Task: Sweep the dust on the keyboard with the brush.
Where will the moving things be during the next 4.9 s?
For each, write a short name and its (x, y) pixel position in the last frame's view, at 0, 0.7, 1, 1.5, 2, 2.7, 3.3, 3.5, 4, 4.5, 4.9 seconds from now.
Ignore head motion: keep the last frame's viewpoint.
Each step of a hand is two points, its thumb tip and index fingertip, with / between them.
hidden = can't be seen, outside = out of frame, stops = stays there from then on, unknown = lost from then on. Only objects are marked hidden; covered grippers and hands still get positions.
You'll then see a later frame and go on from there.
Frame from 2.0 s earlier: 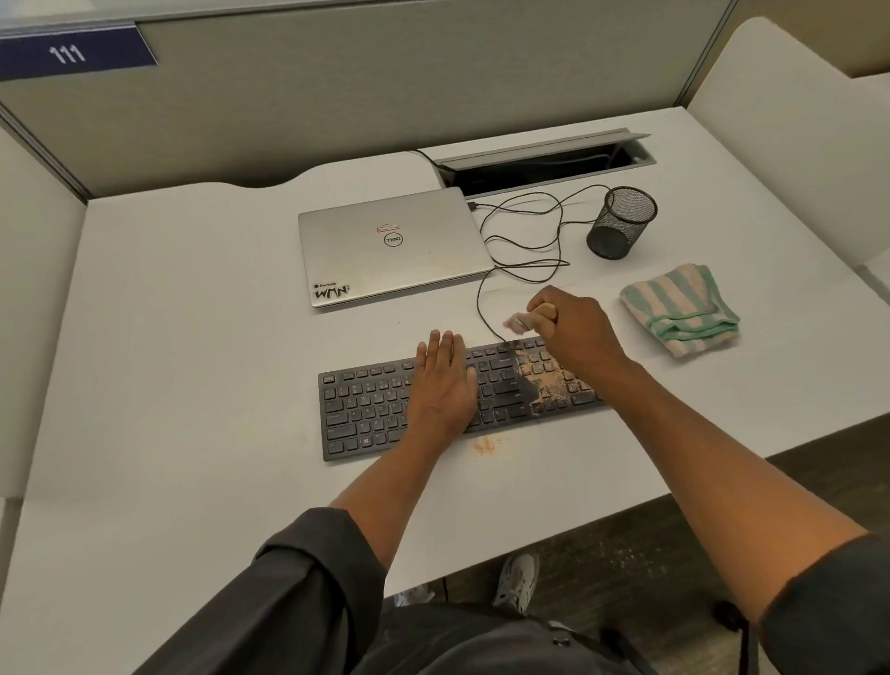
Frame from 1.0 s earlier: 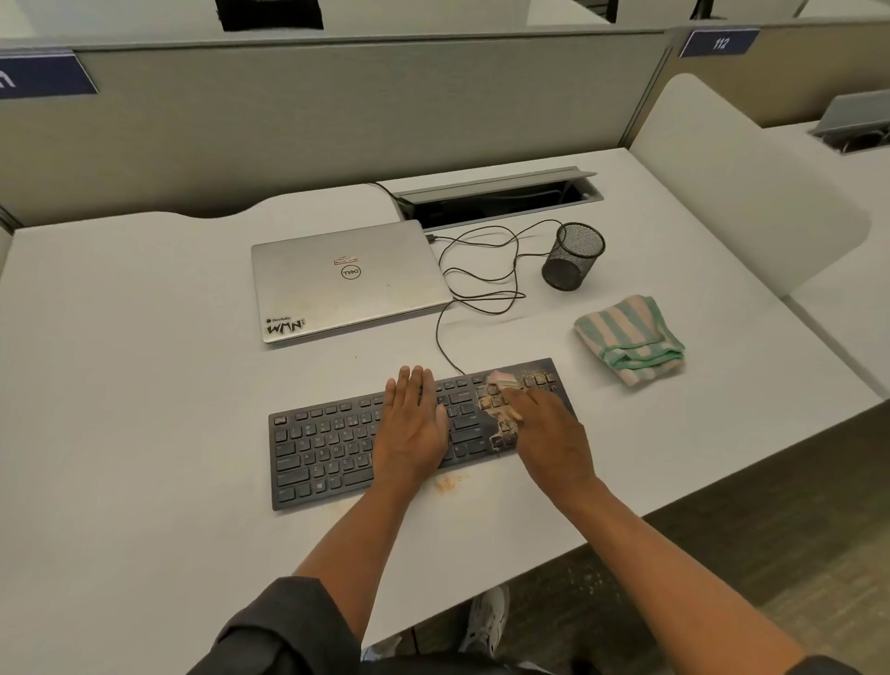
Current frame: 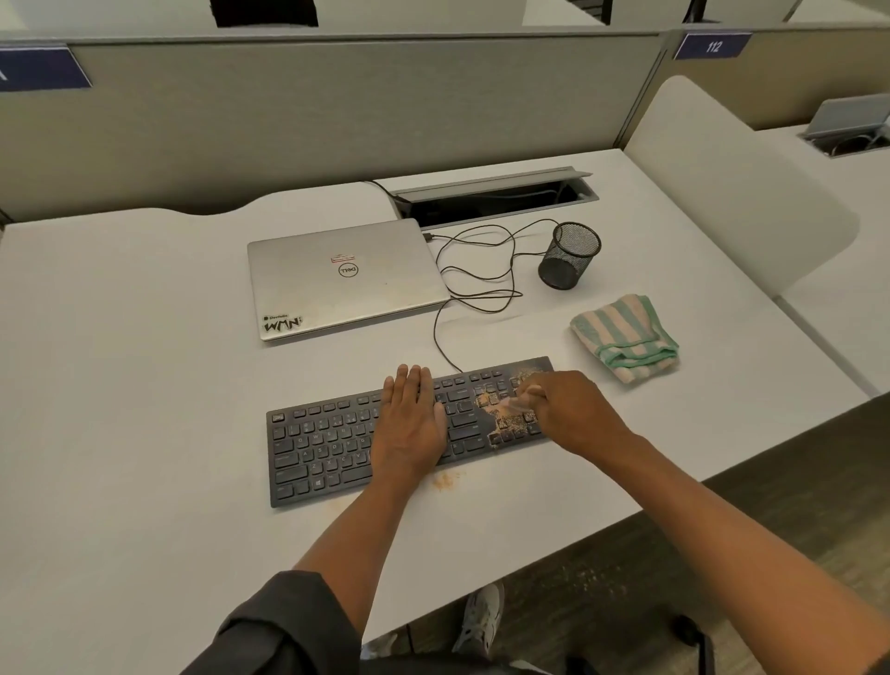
small wooden-handled paintbrush: (523, 399) (535, 398) (513, 399) (495, 382) (493, 394) (488, 373) (502, 379) (500, 398) (512, 378) (512, 377) (486, 374)
right hand: (515, 395)/(529, 415) (527, 391)/(535, 410) (513, 387)/(522, 416) (493, 371)/(498, 390) (503, 380)/(511, 402) (484, 368)/(485, 381) (496, 376)/(500, 394) (501, 385)/(507, 405) (514, 371)/(504, 379) (504, 378)/(497, 387) (484, 370)/(480, 386)

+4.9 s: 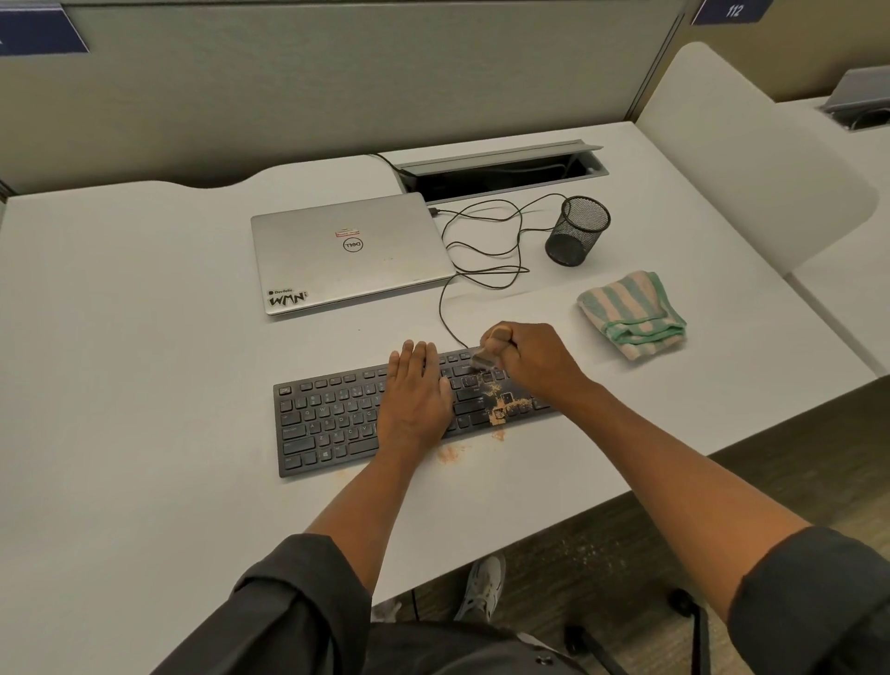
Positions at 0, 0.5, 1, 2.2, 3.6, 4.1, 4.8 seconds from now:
small wooden-handled paintbrush: (492, 348) (488, 360) (521, 387) (540, 408) (493, 356) (502, 356) (500, 337)
right hand: (490, 344)/(487, 359) (491, 354)/(490, 371) (521, 383)/(520, 399) (541, 402)/(540, 414) (504, 338)/(495, 353) (520, 341)/(508, 349) (515, 325)/(506, 337)

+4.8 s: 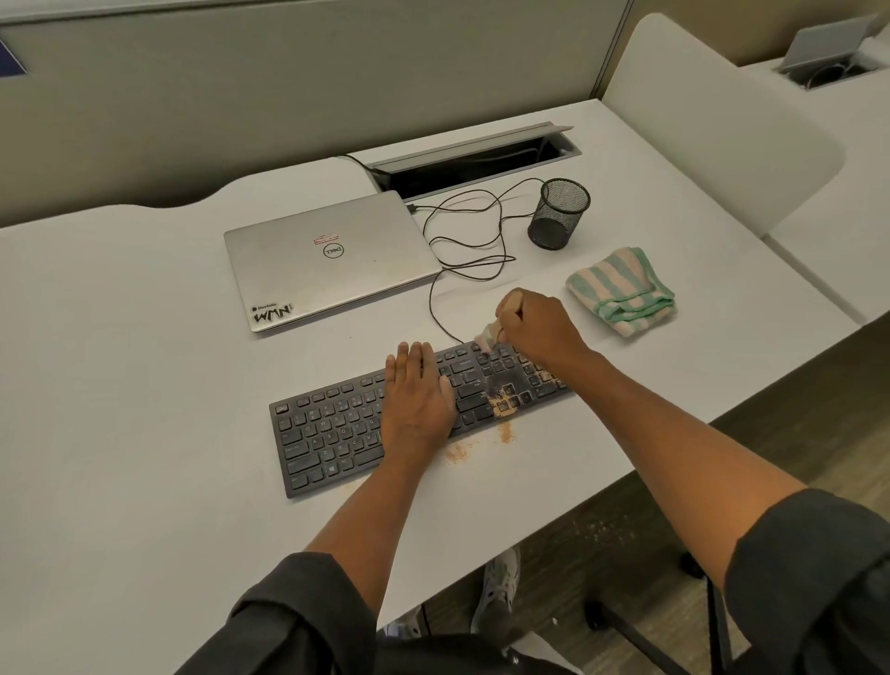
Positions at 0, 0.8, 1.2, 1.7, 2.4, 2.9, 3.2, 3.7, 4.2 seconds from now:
small wooden-handled paintbrush: (496, 328) (496, 382) (498, 388) (518, 372) (525, 322) (508, 325) (515, 340) (518, 383) (513, 378)
right hand: (510, 314)/(502, 328) (510, 392)/(490, 376) (527, 413)/(504, 383) (533, 387)/(515, 365) (532, 311)/(525, 322) (510, 325)/(505, 332) (514, 344)/(513, 351) (518, 378)/(517, 392) (525, 363)/(518, 378)

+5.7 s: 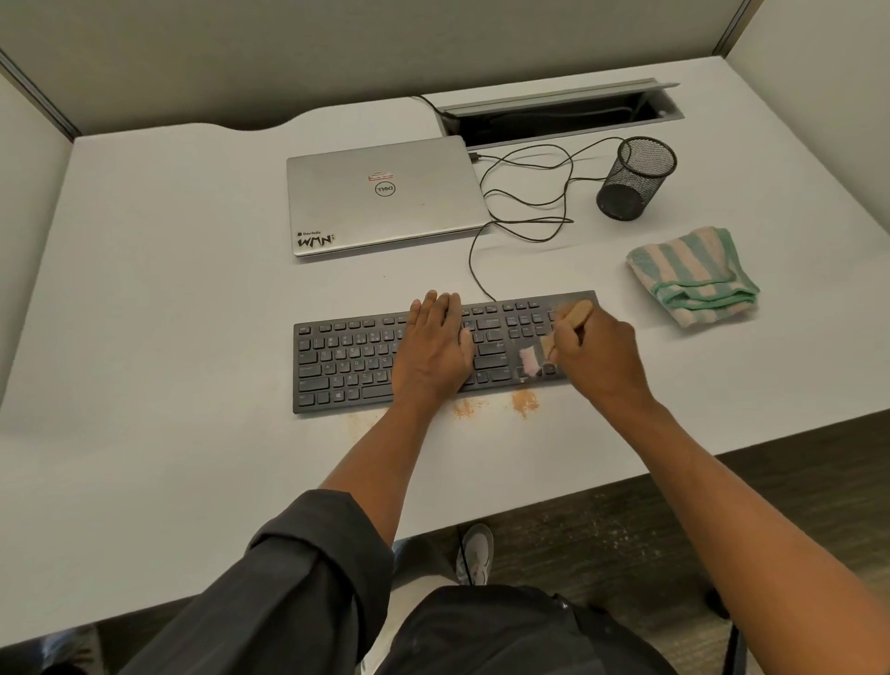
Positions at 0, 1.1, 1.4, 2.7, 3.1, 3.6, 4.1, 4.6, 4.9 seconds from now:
small wooden-handled paintbrush: (551, 344) (521, 355) (526, 358) (572, 310) (576, 343) (575, 335) (569, 337) (552, 350) (555, 344)
right hand: (567, 320)/(559, 334) (542, 339)/(538, 344) (543, 350)/(532, 351) (588, 292)/(576, 304) (586, 307)/(587, 331) (582, 313)/(588, 341) (571, 315)/(585, 345) (543, 339)/(547, 348) (549, 336)/(546, 344)

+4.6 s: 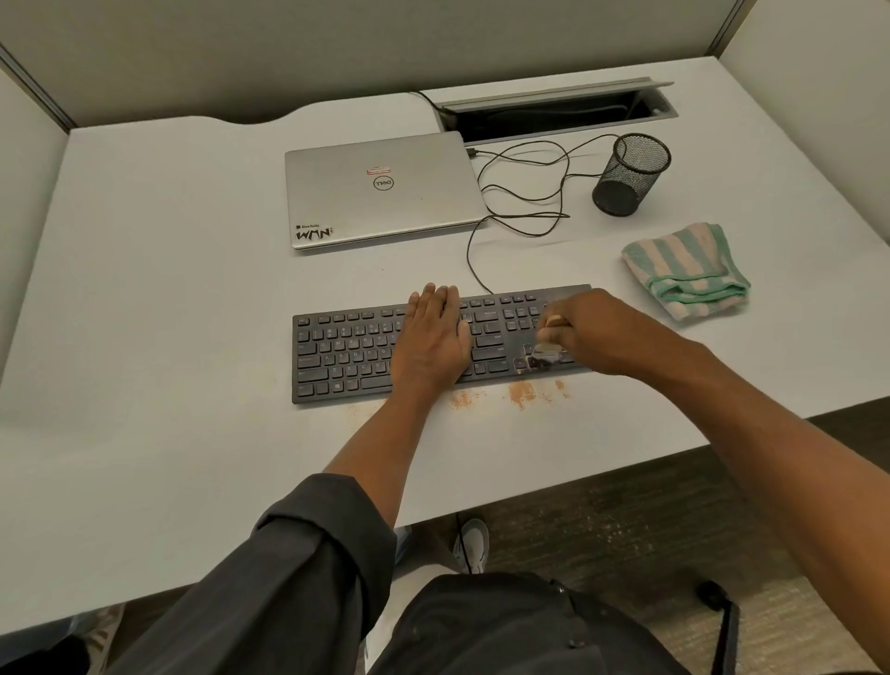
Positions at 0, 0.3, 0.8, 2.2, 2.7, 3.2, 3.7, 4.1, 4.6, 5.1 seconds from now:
small wooden-handled paintbrush: (549, 341) (552, 335) (535, 337) (531, 334) (534, 351) (570, 338) (569, 325) (567, 315) (567, 326) (544, 343)
right hand: (541, 330)/(544, 339) (546, 327)/(543, 335) (534, 336)/(530, 341) (552, 312)/(538, 335) (554, 325)/(553, 356) (584, 310)/(574, 335) (582, 300)/(575, 326) (573, 301)/(576, 326) (567, 318)/(561, 328) (540, 351)/(523, 345)

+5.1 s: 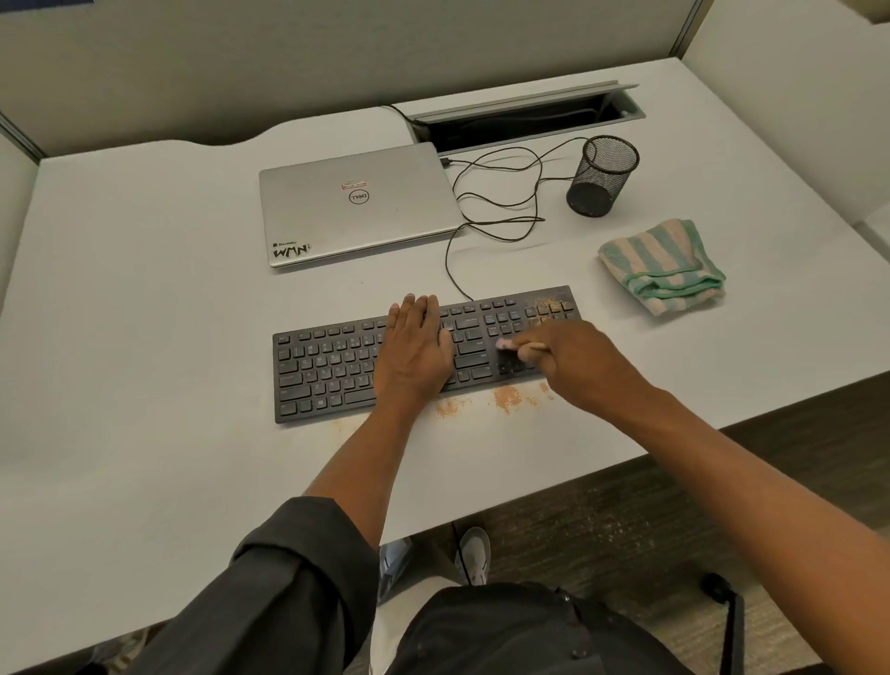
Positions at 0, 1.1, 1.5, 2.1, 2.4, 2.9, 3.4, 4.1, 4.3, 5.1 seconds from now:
small wooden-handled paintbrush: (523, 347) (522, 297) (533, 326) (506, 287) (522, 333) (535, 334) (527, 343) (536, 334) (563, 325) (551, 274)
left hand: (442, 328)/(428, 296) (442, 329)/(428, 297) (442, 328)/(427, 296) (443, 327)/(428, 295) (442, 328)/(427, 295) (444, 329)/(427, 296) (443, 329)/(426, 296) (442, 325)/(427, 292) (454, 323)/(438, 292) (460, 321)/(441, 291)
right hand: (520, 354)/(503, 349) (533, 266)/(527, 288) (541, 287)/(536, 318) (525, 267)/(513, 282) (537, 302)/(528, 320) (546, 317)/(546, 348) (536, 331)/(529, 354) (552, 322)/(542, 341) (578, 311)/(568, 331) (569, 244)/(560, 260)

